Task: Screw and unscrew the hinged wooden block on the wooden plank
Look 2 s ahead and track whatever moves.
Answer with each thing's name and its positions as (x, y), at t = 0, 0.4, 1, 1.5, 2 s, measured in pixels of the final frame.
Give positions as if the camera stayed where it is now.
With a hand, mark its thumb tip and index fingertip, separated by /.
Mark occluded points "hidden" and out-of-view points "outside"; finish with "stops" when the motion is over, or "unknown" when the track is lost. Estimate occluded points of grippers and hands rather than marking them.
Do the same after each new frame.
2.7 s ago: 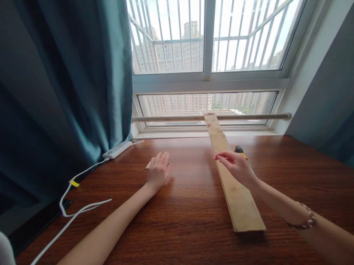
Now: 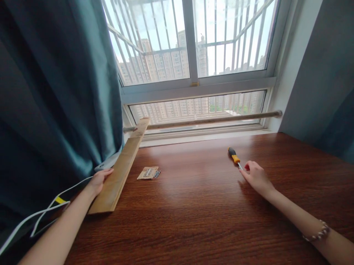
yellow and black screwdriver: (235, 158) (236, 158) (199, 204) (159, 180) (161, 177)
left hand: (116, 169)/(118, 170) (121, 159)/(111, 154) (190, 204)/(190, 200) (162, 181)/(156, 186) (163, 177)/(157, 177)
right hand: (240, 170)/(244, 170) (243, 169)/(243, 171) (219, 199)/(219, 207) (226, 177)/(221, 187) (226, 176)/(222, 187)

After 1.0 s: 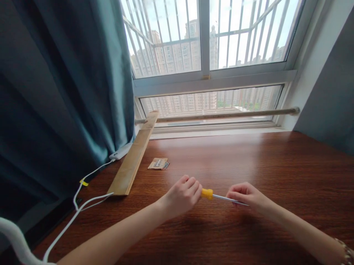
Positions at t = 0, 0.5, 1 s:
yellow and black screwdriver: (209, 194) (169, 170) (170, 168)
left hand: (199, 194)/(199, 190) (171, 171)/(165, 176) (172, 168)/(166, 167)
right hand: (229, 191)/(228, 199) (236, 171)/(230, 181) (235, 171)/(230, 181)

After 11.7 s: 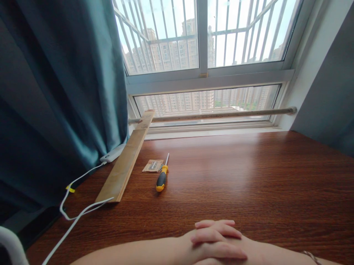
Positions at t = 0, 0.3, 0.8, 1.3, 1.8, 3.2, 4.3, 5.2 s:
right hand: outside outside outside outside outside outside/(197, 262) outside (213, 264)/outside

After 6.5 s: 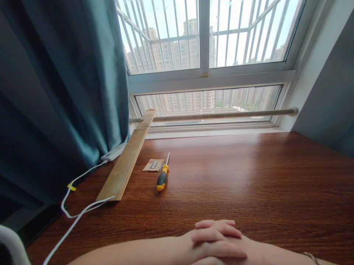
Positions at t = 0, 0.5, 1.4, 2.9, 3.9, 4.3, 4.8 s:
right hand: outside outside outside (215, 262)/(196, 263) (212, 240)/(201, 250) (213, 238)/(205, 249) (211, 259)/(197, 255)

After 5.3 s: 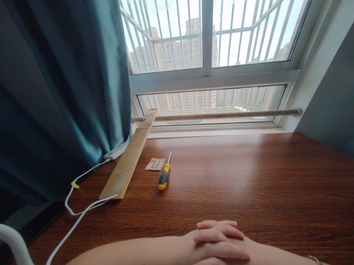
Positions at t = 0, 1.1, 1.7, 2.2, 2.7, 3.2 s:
right hand: (214, 260)/outside outside outside outside outside/(200, 263) outside/(200, 261)

